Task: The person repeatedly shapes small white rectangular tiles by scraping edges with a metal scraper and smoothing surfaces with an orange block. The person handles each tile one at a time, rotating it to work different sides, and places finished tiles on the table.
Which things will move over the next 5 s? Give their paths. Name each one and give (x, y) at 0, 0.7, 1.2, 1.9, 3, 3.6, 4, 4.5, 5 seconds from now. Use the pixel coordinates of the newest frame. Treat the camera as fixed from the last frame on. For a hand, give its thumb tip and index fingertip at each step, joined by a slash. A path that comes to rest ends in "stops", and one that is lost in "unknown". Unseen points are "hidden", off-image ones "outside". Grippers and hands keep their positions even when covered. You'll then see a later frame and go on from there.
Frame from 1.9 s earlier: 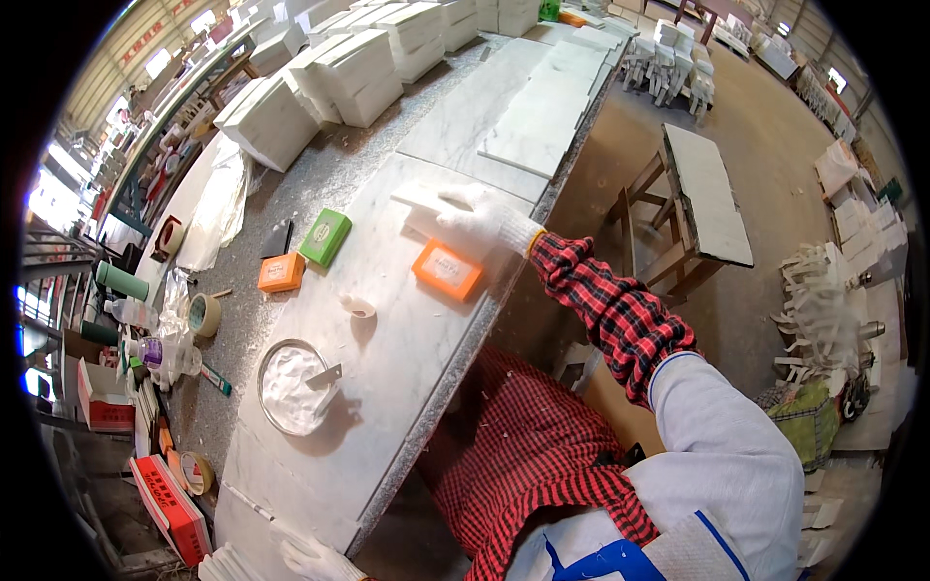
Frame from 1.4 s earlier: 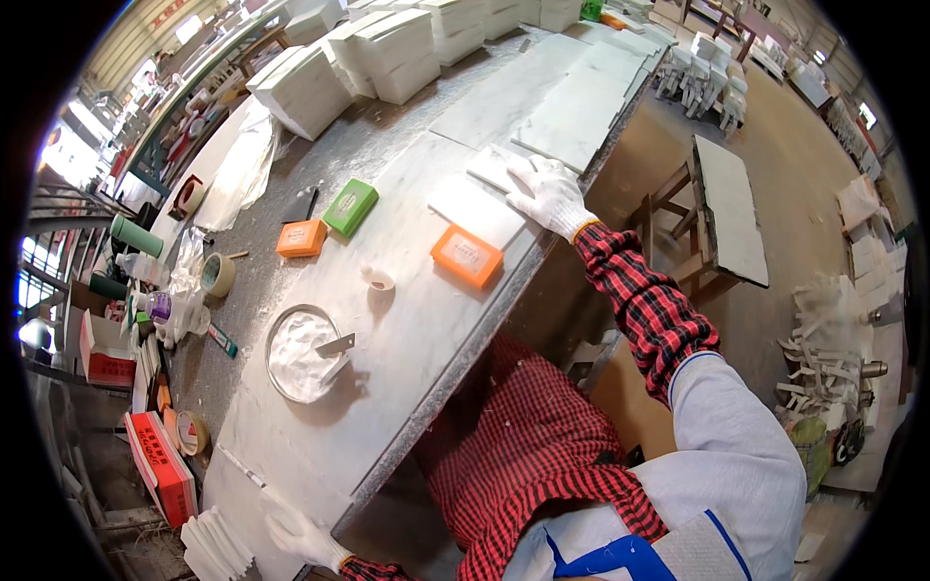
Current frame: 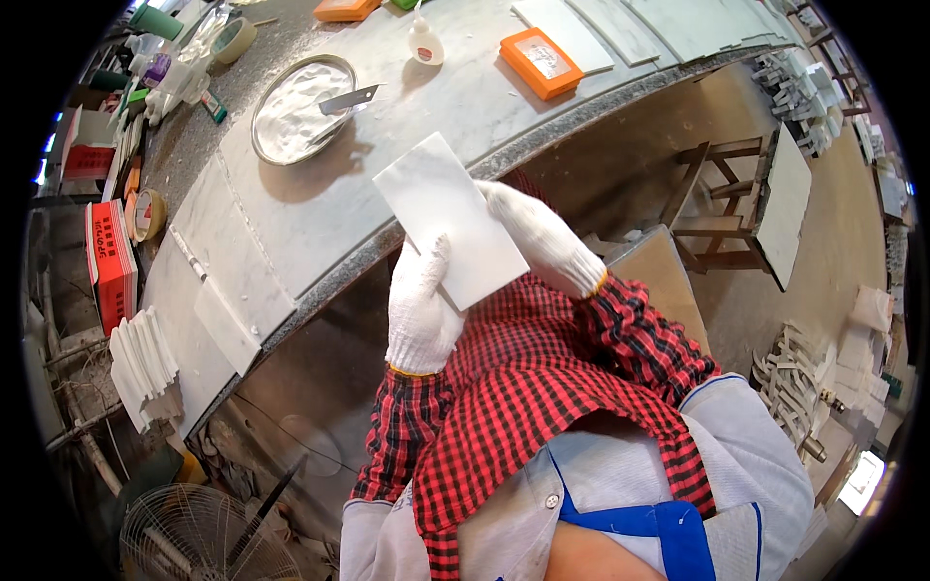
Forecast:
white rectangular tile: (450, 221) (431, 214) (438, 216) (481, 202) (553, 27) (554, 26) (566, 33) stops
white rectangular tile: (227, 325) (227, 325) (227, 325) (227, 325) (216, 319) (220, 340) (303, 291) (411, 258) (382, 236)
left hand: (437, 235)/(446, 205) (402, 239)/(439, 204) (400, 243)/(446, 201) (381, 238)/(440, 196) (244, 333)/(206, 334) (215, 362)/(225, 346) (268, 326)/(301, 256) (323, 280)/(397, 221) (364, 269)/(394, 222)
right hand: (488, 195)/(459, 190) (472, 284)/(493, 192) (510, 234)/(506, 198) (525, 248)/(501, 199) (559, 49)/(572, 24) (556, 54)/(575, 29) (589, 111)/(590, 88) (390, 215)/(403, 137) (404, 295)/(396, 197)

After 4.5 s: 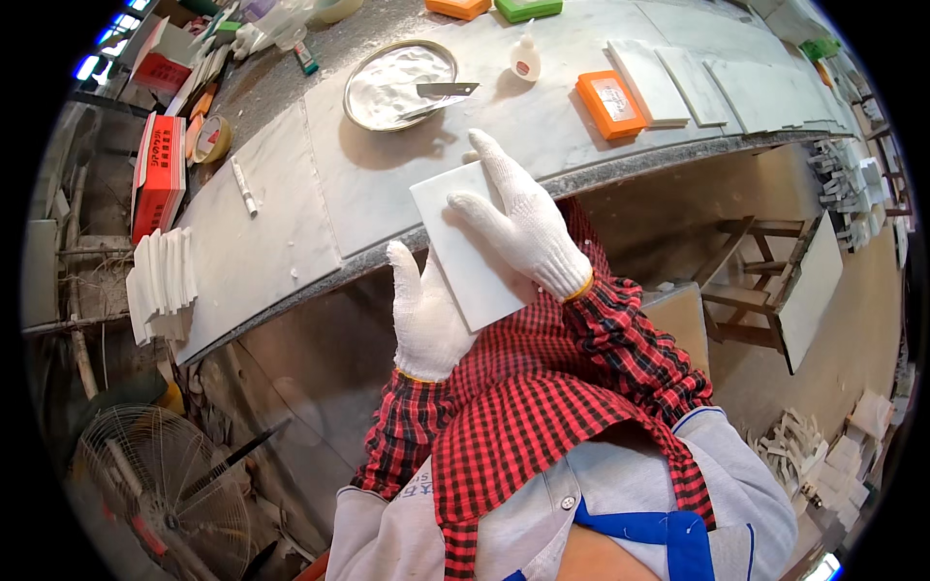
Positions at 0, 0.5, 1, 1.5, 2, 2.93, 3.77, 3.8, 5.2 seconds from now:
white rectangular tile: (472, 247) (449, 220) (433, 230) (425, 234) (425, 261) (406, 225) (405, 216) (403, 216) (401, 199)
metal scraper blade: (433, 106) (433, 106) (433, 106) (433, 106) (433, 106) (433, 106) (407, 102) (411, 97) (430, 119)
left hand: (379, 248)/(459, 215) (421, 248)/(456, 214) (443, 259)/(427, 220) (429, 266)/(416, 240) (431, 284)/(419, 252) (420, 219)/(399, 181) (406, 194)/(390, 165) (403, 193)/(387, 164) (408, 192)/(389, 155)
right hand: (459, 205)/(486, 139) (450, 283)/(469, 191) (472, 232)/(461, 188) (452, 234)/(438, 186) (459, 253)/(445, 212) (460, 172)/(452, 160) (449, 92)/(450, 85) (451, 91)/(452, 84) (469, 104)/(462, 109)

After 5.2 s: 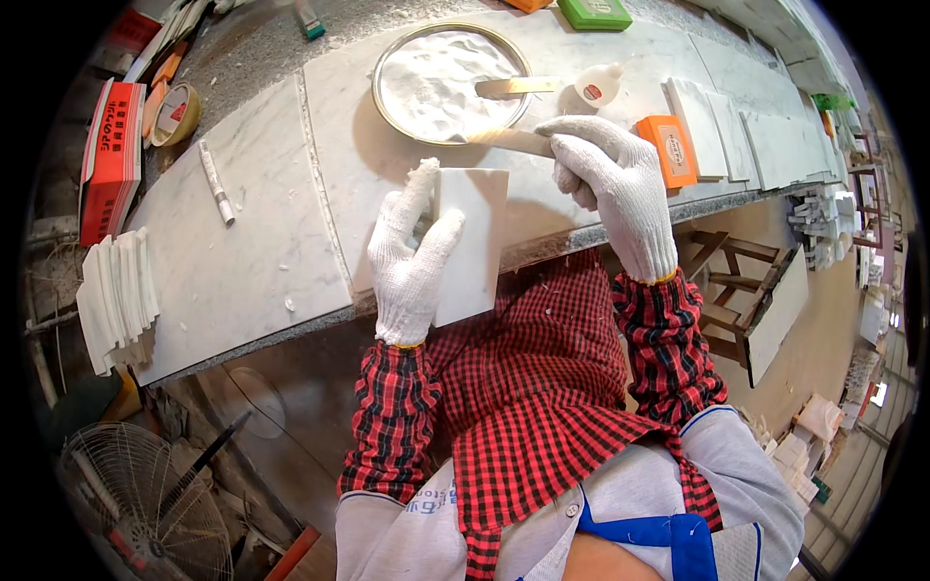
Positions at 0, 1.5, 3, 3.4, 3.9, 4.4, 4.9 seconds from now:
white rectangular tile: (468, 243) (468, 241) (460, 197) (457, 199) (455, 199) (455, 199) (448, 208)
metal scraper blade: (509, 141) (502, 150) (506, 105) (501, 104) (523, 90) (499, 102) (497, 110)
left hand: (454, 219)/(432, 165) (450, 218)/(429, 165) (435, 172)/(418, 122) (434, 173)/(418, 121) (433, 173)/(415, 124) (431, 170)/(417, 121) (426, 182)/(410, 133)
right hand: (564, 138)/(542, 135) (560, 146)/(542, 140) (547, 112)/(531, 108) (553, 118)/(536, 105) (562, 115)/(554, 97) (555, 120)/(536, 108) (537, 117)/(534, 96)

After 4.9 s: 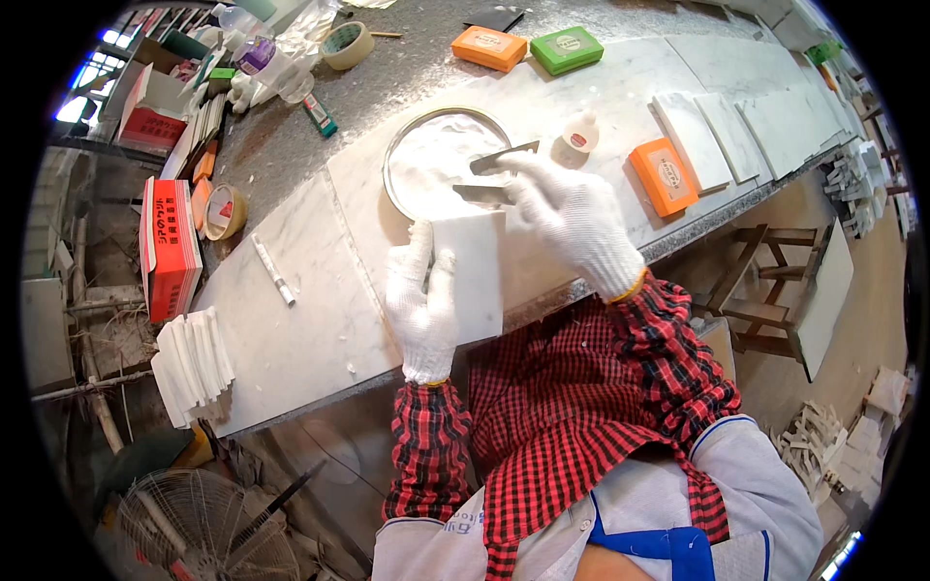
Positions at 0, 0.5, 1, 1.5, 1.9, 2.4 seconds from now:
white rectangular tile: (466, 277) (481, 292) stops
small white glue bottle: (575, 142) (587, 141) (553, 240) (540, 246) stops
left hand: (444, 258)/(422, 219) (459, 277)/(441, 232) (464, 278)/(438, 227) stops
right hand: (525, 184)/(521, 162) (576, 137)/(589, 113) (565, 250)/(551, 232) (545, 227)/(535, 232) stops

